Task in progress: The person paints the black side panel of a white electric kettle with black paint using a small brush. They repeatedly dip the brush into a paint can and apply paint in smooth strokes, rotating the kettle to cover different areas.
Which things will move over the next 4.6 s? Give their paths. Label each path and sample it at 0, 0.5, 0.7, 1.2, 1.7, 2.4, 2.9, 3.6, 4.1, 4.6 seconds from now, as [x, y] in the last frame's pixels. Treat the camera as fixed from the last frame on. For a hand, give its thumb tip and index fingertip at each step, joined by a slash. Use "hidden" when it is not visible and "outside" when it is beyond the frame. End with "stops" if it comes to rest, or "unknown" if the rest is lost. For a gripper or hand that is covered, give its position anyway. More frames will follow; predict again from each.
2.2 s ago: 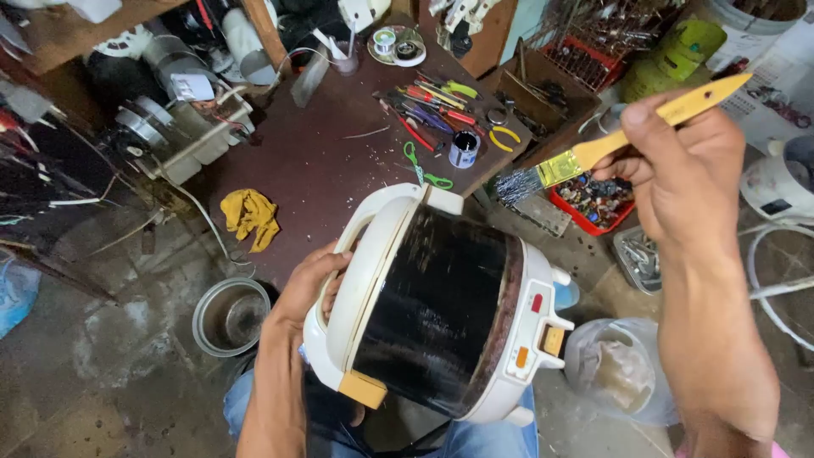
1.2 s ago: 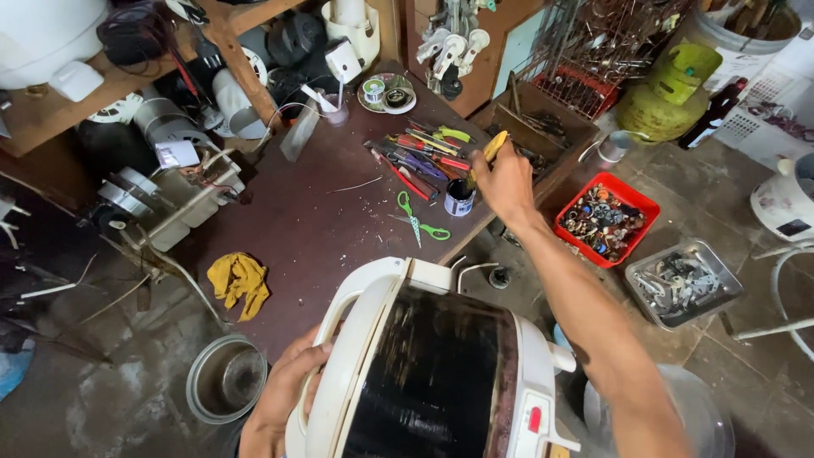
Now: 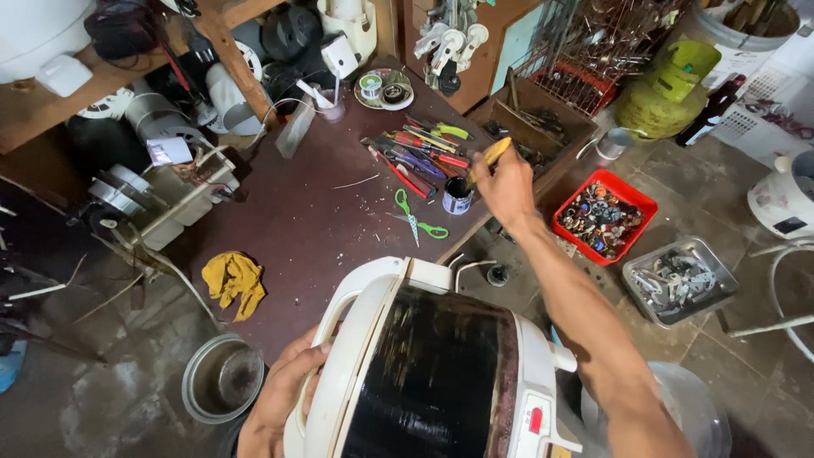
white kettle with black side panel: [426, 375] [423, 394] stops
small yellow-handled paintbrush: [483, 164] [539, 159] [559, 190] [522, 399] [520, 388] [578, 327] outside [500, 430] [514, 403] [528, 364]
right hand: [477, 159]/[480, 162] [551, 143]/[548, 152] [570, 163]/[560, 171] [512, 424]/[498, 397] [516, 410]/[501, 386] [579, 334]/[555, 312] outside outside/[477, 432] [509, 427]/[492, 407] [530, 380]/[504, 356]

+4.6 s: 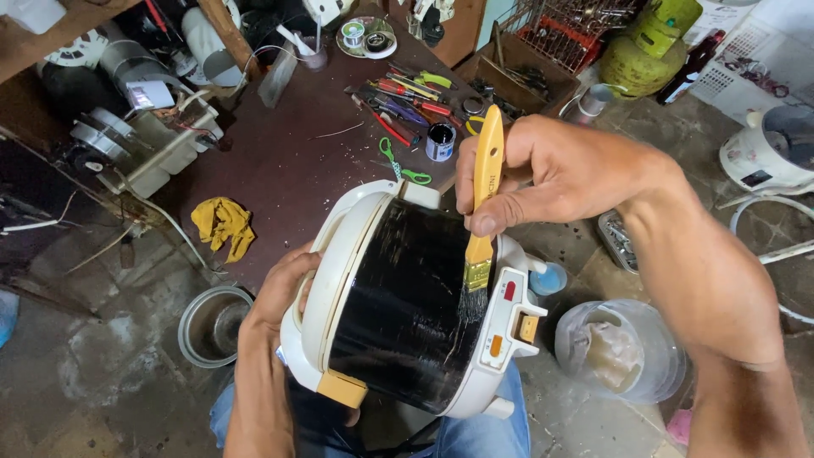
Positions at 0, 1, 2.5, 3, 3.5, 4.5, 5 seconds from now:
small yellow-handled paintbrush: [482, 223] [506, 174] [508, 253] [530, 206] [497, 321] [452, 352] [461, 341]
left hand: [326, 259]/[345, 246] [326, 259]/[346, 243] [325, 257]/[343, 252] [325, 259]/[339, 257] [328, 252]/[327, 266] [327, 253]/[334, 259] [326, 253]/[321, 271]
right hand: [482, 231]/[464, 222] [512, 173]/[493, 163] [479, 266]/[486, 259] [504, 213]/[508, 202] [474, 333]/[477, 320] [428, 374]/[444, 359] [434, 365]/[444, 352]

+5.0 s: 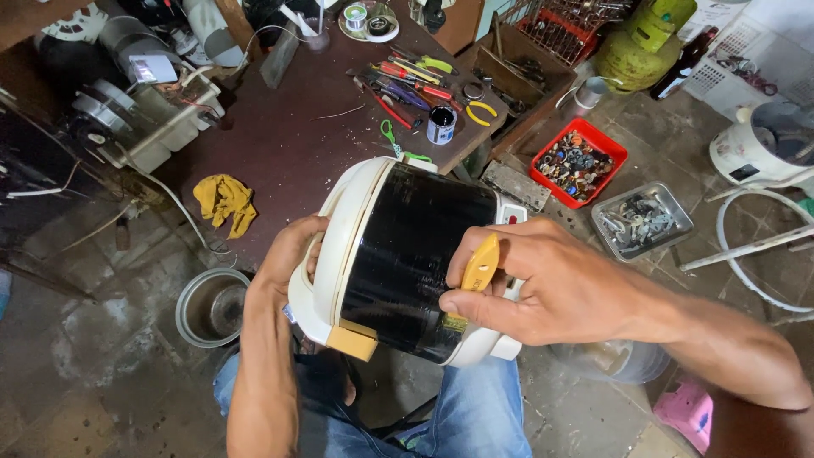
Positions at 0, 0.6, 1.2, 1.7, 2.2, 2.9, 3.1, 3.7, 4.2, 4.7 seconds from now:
white kettle with black side panel: [410, 262] [409, 262] [409, 262] [410, 262] [410, 260] [411, 261] [411, 262] [407, 272] [409, 284] [414, 305]
small yellow-handled paintbrush: [472, 284] [493, 268] [507, 243] [549, 212] [463, 318] [523, 259] [505, 261] [728, 217] [635, 261] [578, 117]
left hand: [332, 223]/[328, 240] [333, 225]/[339, 235] [333, 225]/[328, 243] [331, 225]/[341, 233] [332, 221]/[329, 233] [333, 222]/[333, 234] [333, 222]/[334, 233] [332, 229]/[350, 226] [326, 224]/[352, 224] [328, 230]/[349, 232]
right hand: [447, 303]/[455, 296] [468, 290]/[473, 287] [483, 256]/[489, 257] [517, 218]/[528, 214] [436, 327]/[450, 318] [490, 266]/[499, 258] [475, 271]/[479, 264] [762, 236]/[758, 220] [651, 298]/[660, 277] [594, 108]/[585, 110]

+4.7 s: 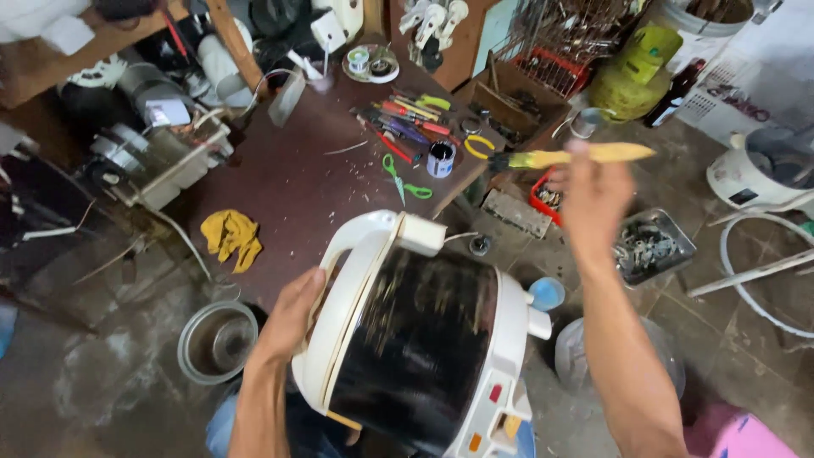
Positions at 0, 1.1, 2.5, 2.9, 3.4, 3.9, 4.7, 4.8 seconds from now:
white kettle with black side panel: [413, 343] [410, 296] [408, 301] [407, 307] [408, 311] [423, 296] stops
small yellow-handled paintbrush: [568, 156] [450, 116] [487, 119] [505, 118] [559, 219] [526, 431] [622, 391] [687, 320]
left hand: [327, 269]/[348, 270] [316, 262]/[341, 261] [317, 260]/[345, 260] [316, 263]/[341, 273] [319, 258]/[345, 267] [325, 258]/[339, 268] [326, 260]/[334, 265] [327, 261]/[332, 260]
right hand: [583, 147]/[575, 149] [444, 114]/[450, 131] [495, 105]/[484, 120] [520, 112]/[520, 111] [589, 184]/[570, 191] [507, 440]/[515, 419] [604, 396]/[616, 376] [743, 354]/[745, 328]

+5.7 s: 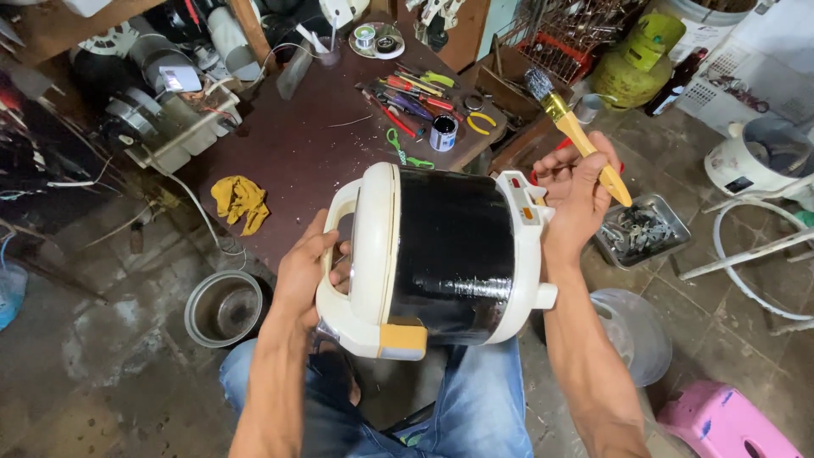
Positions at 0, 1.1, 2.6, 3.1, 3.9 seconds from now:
white kettle with black side panel: [435, 257] [436, 235] [408, 273] [409, 264] [412, 263]
small yellow-handled paintbrush: [577, 136] [557, 116] [574, 133] [536, 297] [522, 281]
left hand: [332, 235]/[322, 214] [257, 226]/[324, 249] [272, 231]/[306, 267] [297, 226]/[292, 259] [302, 230]/[294, 257]
right hand: [603, 158]/[597, 135] [572, 116]/[558, 103] [603, 131]/[583, 123] [534, 281]/[528, 282] [522, 261]/[518, 271]

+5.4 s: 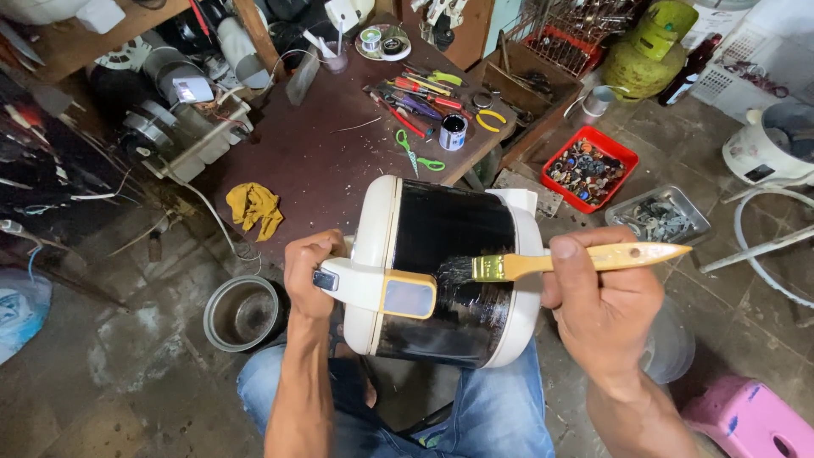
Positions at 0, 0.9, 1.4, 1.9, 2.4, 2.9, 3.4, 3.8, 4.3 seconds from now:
small yellow-handled paintbrush: [562, 261] [558, 260] [544, 312] [567, 203] [532, 176] [534, 186] [521, 285] [562, 187] [528, 276]
left hand: [324, 244]/[321, 275] [329, 239]/[342, 279] [323, 240]/[318, 271] [321, 245]/[314, 276] [322, 248]/[321, 277] [326, 245]/[322, 272] [329, 233]/[315, 261] [325, 236]/[314, 264] [329, 218]/[319, 245]
right hand: [564, 240]/[559, 248] [558, 239]/[549, 249] [541, 313]/[535, 304] [568, 187]/[559, 196] [525, 162]/[519, 172] [526, 172]/[519, 178] [510, 295]/[499, 294] [559, 183]/[551, 185] [519, 292]/[503, 294]

